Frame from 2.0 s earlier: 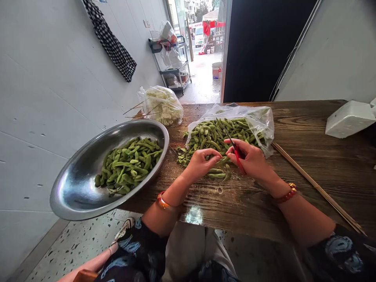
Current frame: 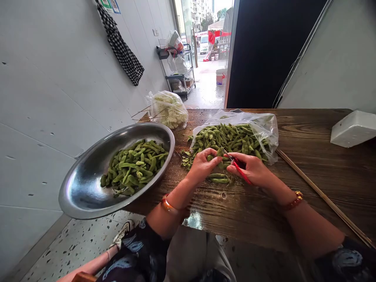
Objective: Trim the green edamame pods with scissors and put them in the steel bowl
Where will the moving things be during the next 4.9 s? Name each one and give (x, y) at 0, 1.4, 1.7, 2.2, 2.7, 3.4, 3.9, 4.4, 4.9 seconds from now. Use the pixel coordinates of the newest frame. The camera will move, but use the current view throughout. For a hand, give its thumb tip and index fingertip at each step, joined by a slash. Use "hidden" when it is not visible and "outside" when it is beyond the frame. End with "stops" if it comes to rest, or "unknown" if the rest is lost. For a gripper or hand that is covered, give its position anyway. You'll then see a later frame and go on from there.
red-handled scissors: (236, 165) (232, 169) (233, 168) (236, 164) (232, 167) (231, 168) (247, 156) (250, 153) (254, 148)
handful of green edamame pods: (220, 154) (219, 157) (219, 158) (212, 153) (221, 155) (220, 154) (211, 161) hidden hidden
left hand: (225, 158)/(219, 159) (227, 160)/(225, 162) (226, 160)/(222, 161) (214, 149)/(210, 151) (223, 156)/(219, 158) (221, 154)/(217, 156) (220, 147)/(213, 153) (153, 135)/(147, 129) (205, 171)/(206, 168)
right hand: (227, 168)/(225, 157) (223, 171)/(222, 160) (223, 170)/(222, 164) (227, 165)/(226, 154) (222, 170)/(223, 158) (223, 169)/(223, 165) (238, 152)/(236, 147) (244, 151)/(240, 146) (244, 148)/(241, 143)

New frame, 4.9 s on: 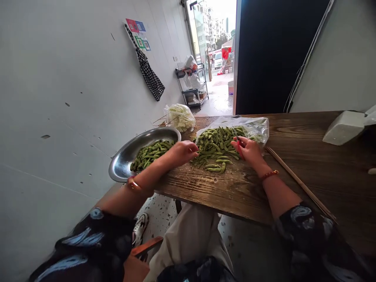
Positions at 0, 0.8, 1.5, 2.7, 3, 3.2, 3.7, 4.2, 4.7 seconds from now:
red-handled scissors: (240, 145) (236, 147) (235, 149) (230, 150) (231, 148) (232, 149) (228, 151) (227, 155) (227, 157)
handful of green edamame pods: hidden hidden (209, 162) (220, 157) (219, 155) (219, 152) (219, 146) (217, 148) (215, 149)
left hand: (197, 157)/(198, 156) (212, 165)/(210, 163) (218, 161)/(212, 158) (223, 158)/(223, 161) (222, 160)/(219, 160) (220, 155)/(220, 152) (223, 145)/(223, 147) (221, 148)/(223, 150) (219, 150)/(220, 152)
right hand: (230, 144)/(232, 141) (228, 145)/(230, 143) (227, 146)/(229, 143) (222, 155)/(219, 143) (223, 153)/(221, 141) (223, 150)/(222, 142) (222, 155)/(223, 146) (220, 158)/(221, 147) (220, 158)/(220, 151)

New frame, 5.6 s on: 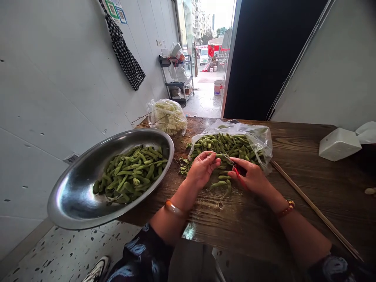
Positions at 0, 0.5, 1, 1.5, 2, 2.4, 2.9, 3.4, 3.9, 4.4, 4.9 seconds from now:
red-handled scissors: (235, 168) (239, 168) (236, 168) (236, 167) (238, 166) (244, 162) (244, 164) (245, 162) (248, 163) (243, 166) (234, 171)
handful of green edamame pods: (219, 157) (226, 158) (223, 157) (224, 158) (223, 156) (219, 164) (227, 172) (225, 165) (229, 168) (224, 160) (223, 163)
left hand: (217, 155)/(214, 155) (224, 160)/(221, 161) (223, 157)/(218, 158) (225, 159)/(220, 162) (222, 157)/(215, 160) (226, 167)/(226, 166) (225, 177)/(226, 180) (233, 169)/(229, 170) (234, 167)/(234, 172) (230, 163)/(224, 163) (233, 165)/(228, 168)
right hand: (228, 173)/(228, 160) (229, 169)/(230, 158) (228, 168)/(228, 160) (229, 168)/(228, 160) (231, 165)/(230, 159) (236, 162)/(234, 155) (235, 163)/(235, 156) (235, 164)/(235, 151) (237, 168)/(234, 154) (233, 168)/(231, 154) (227, 175)/(227, 161)

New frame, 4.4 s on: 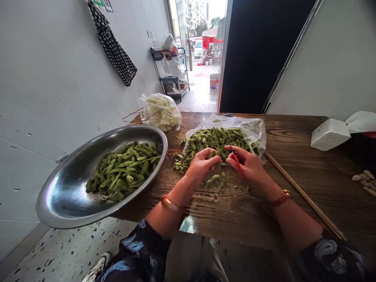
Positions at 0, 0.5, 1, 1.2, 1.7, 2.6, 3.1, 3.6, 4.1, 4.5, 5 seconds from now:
red-handled scissors: (236, 159) (228, 165) (228, 165) (228, 165) (230, 163) (229, 163) (242, 156) (239, 157) (228, 163) stops
handful of green edamame pods: (217, 154) (216, 157) (214, 156) (214, 156) (212, 153) (214, 154) (212, 156) (216, 173) (213, 157) stops
left hand: (223, 157)/(218, 157) (226, 158)/(221, 161) (224, 157)/(219, 159) (223, 157)/(218, 158) (213, 149)/(208, 150) (215, 150)/(210, 152) (217, 156)/(217, 155) (215, 177)/(214, 177) (219, 154)/(218, 158) (225, 158)/(223, 161) (222, 156)/(219, 158)
right hand: (226, 161)/(225, 148) (221, 168)/(221, 154) (221, 167)/(218, 159) (221, 166)/(219, 158) (221, 165)/(222, 154) (220, 163)/(221, 154) (232, 153)/(232, 147) (230, 155)/(230, 148) (221, 168)/(220, 156) stops

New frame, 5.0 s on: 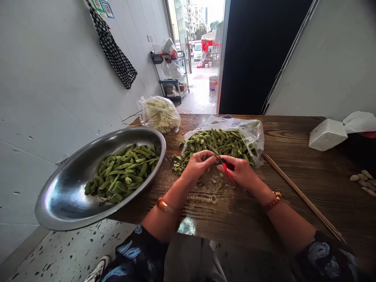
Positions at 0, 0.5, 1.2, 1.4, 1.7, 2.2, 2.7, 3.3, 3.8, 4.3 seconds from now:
red-handled scissors: (224, 166) (226, 163) (226, 166) (231, 162) (239, 156) (233, 158) (239, 157) (237, 159) (226, 165) (226, 165)
handful of green edamame pods: (211, 158) (206, 153) (208, 156) (205, 157) (211, 161) (216, 161) (222, 161) (220, 164) (211, 158) (212, 159)
left hand: (219, 158)/(217, 159) (207, 149)/(204, 150) (209, 150)/(206, 152) (207, 149)/(204, 152) (219, 162)/(216, 164) (215, 166)/(214, 168) (219, 164)/(218, 167) (227, 167)/(225, 171) (218, 156)/(216, 157) (222, 160)/(218, 160)
right hand: (218, 168)/(216, 159) (219, 166)/(219, 156) (218, 167)/(218, 159) (222, 162)/(222, 155) (230, 154)/(229, 148) (225, 158)/(225, 151) (229, 156)/(230, 144) (226, 167)/(222, 151) (219, 170)/(219, 156) (218, 170)/(218, 158)

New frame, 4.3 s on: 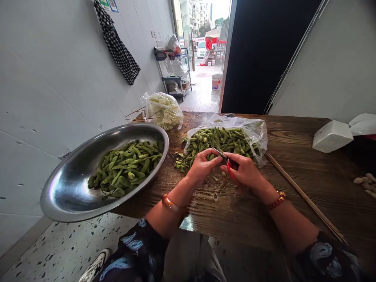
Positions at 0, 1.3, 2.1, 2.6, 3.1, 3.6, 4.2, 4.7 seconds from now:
red-handled scissors: (228, 164) (230, 163) (232, 159) (239, 154) (246, 151) (254, 149) stops
handful of green edamame pods: (214, 157) (215, 156) (209, 154) (184, 140) hidden hidden hidden hidden
clear plastic bag of edamame: (227, 136) (227, 136) (227, 136) (227, 136) (227, 136) (231, 133) stops
left hand: (225, 158)/(220, 158) (219, 154)/(214, 156) (212, 148)/(210, 153) (190, 139)/(189, 140) (171, 137)/(171, 129) (204, 131)/(200, 128) (215, 132)/(212, 130) unknown
right hand: (220, 168)/(221, 156) (221, 165)/(222, 157) (225, 159)/(224, 154) (233, 153)/(231, 148) (241, 147)/(236, 144) (250, 140)/(244, 142) (248, 138)/(242, 141) (247, 142)/(241, 142)

